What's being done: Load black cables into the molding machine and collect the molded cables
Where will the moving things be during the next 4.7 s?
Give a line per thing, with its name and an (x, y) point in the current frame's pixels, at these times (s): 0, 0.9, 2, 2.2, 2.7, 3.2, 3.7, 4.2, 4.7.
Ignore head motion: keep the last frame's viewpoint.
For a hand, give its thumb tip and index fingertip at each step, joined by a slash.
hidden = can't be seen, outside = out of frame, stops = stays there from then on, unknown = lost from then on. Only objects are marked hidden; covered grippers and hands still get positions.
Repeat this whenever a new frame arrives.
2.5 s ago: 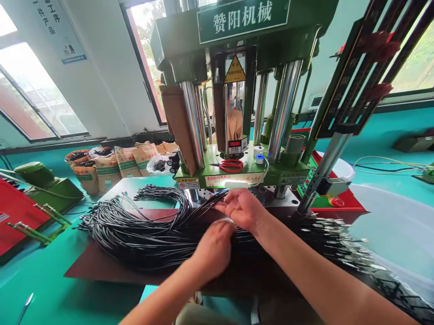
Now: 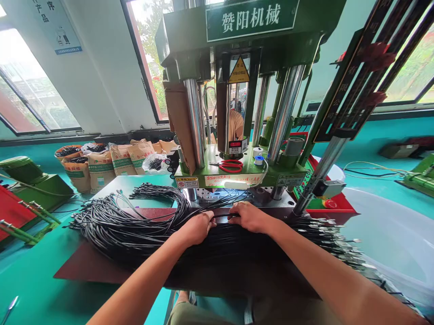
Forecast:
bunch of black cables with metal plugs: (222, 216) (222, 216) (262, 208) (268, 224) (270, 255) (263, 266) (262, 273) (268, 272) (271, 280)
metal connector holder bar: hidden hidden hidden hidden hidden hidden hidden (293, 228) (283, 237)
left hand: (213, 223)/(214, 226) (212, 223)/(217, 222) (213, 215)/(218, 214) (215, 226)/(217, 222) (294, 264)/(288, 265) (273, 264)/(271, 253) (272, 267)/(264, 260) (281, 265)/(272, 260) (294, 267)/(285, 268)
right hand: (229, 221)/(229, 221) (234, 220)/(233, 219) (322, 215)/(308, 213) (328, 216)/(311, 214) (278, 238)/(256, 211) (260, 235)/(249, 235) (239, 207)/(242, 204) (314, 249)/(300, 235) (300, 244)/(280, 238)

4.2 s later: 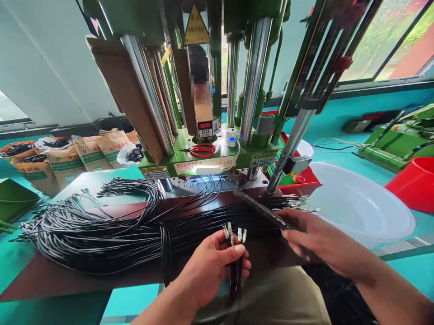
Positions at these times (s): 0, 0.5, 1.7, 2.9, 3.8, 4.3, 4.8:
bunch of black cables with metal plugs: (235, 257) (238, 264) (237, 263) (238, 268) (238, 267) (233, 270) (235, 270)
metal connector holder bar: (261, 209) (251, 219) (254, 224) (252, 229) stops
left hand: (246, 249)/(239, 244) (259, 248)/(253, 249) (253, 239)/(250, 241) (250, 243)/(249, 240) (257, 242)/(252, 245) (243, 229)/(240, 235) (245, 231)/(240, 240)
right hand: (278, 228)/(267, 215) (265, 224)/(250, 220) (270, 230)/(256, 224) (269, 235)/(254, 228) (264, 240)/(249, 232) stops

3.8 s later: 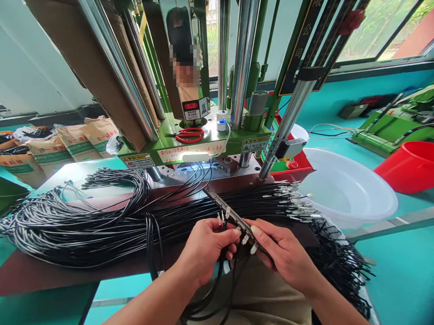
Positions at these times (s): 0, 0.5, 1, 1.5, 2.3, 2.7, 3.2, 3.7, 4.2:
bunch of black cables with metal plugs: (224, 257) (219, 260) (220, 261) (219, 263) (215, 262) (214, 263) (220, 260) (219, 260) (220, 264)
left hand: (244, 232)/(239, 235) (230, 219)/(227, 225) (232, 221)/(228, 230) (235, 219)/(229, 229) (228, 216)/(221, 224) (228, 218)/(221, 226) (215, 215)/(216, 217) (220, 216)/(217, 225) (220, 217)/(216, 226)
right hand: (251, 229)/(237, 221) (253, 226)/(242, 219) (252, 226)/(239, 220) (252, 228)/(237, 223) (257, 226)/(243, 221) (255, 226)/(240, 222) (260, 226)/(244, 220) (256, 228)/(242, 224) (253, 231)/(239, 227)

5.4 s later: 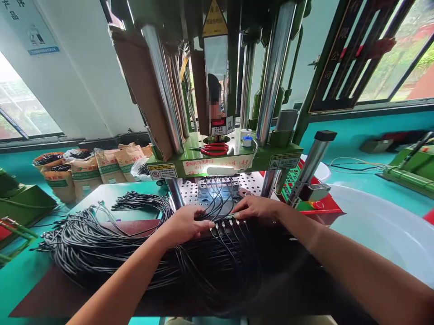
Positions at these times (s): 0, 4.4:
right hand: (236, 219)/(232, 219) (236, 207)/(235, 209)

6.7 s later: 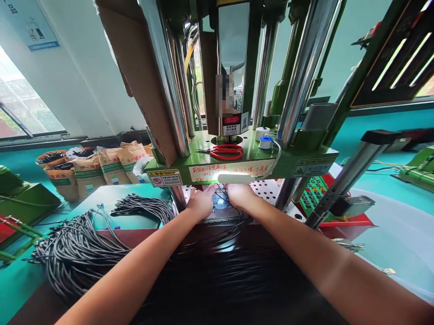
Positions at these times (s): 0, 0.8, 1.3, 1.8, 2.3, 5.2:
bunch of black cables with metal plugs: (234, 217) (241, 208) (243, 211) (242, 213) (237, 207) (236, 209)
left hand: (210, 199)/(217, 189) (223, 195)/(229, 186) (236, 192)/(242, 188) (236, 198)/(239, 191) (226, 193)/(228, 187) unknown
right hand: (225, 195)/(226, 188) (242, 186)/(243, 185) (245, 188)/(243, 186) (243, 190)/(239, 189) (239, 188)/(242, 188) unknown

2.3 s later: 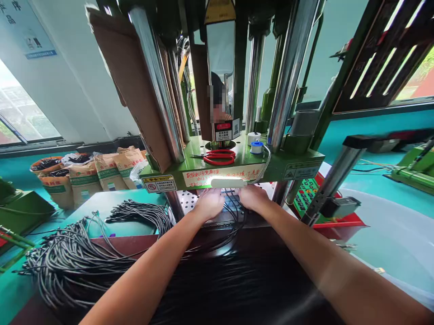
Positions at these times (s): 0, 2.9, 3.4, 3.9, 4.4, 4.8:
bunch of black cables with metal plugs: (234, 210) (233, 212) (233, 212) (233, 212) (233, 214) (220, 215)

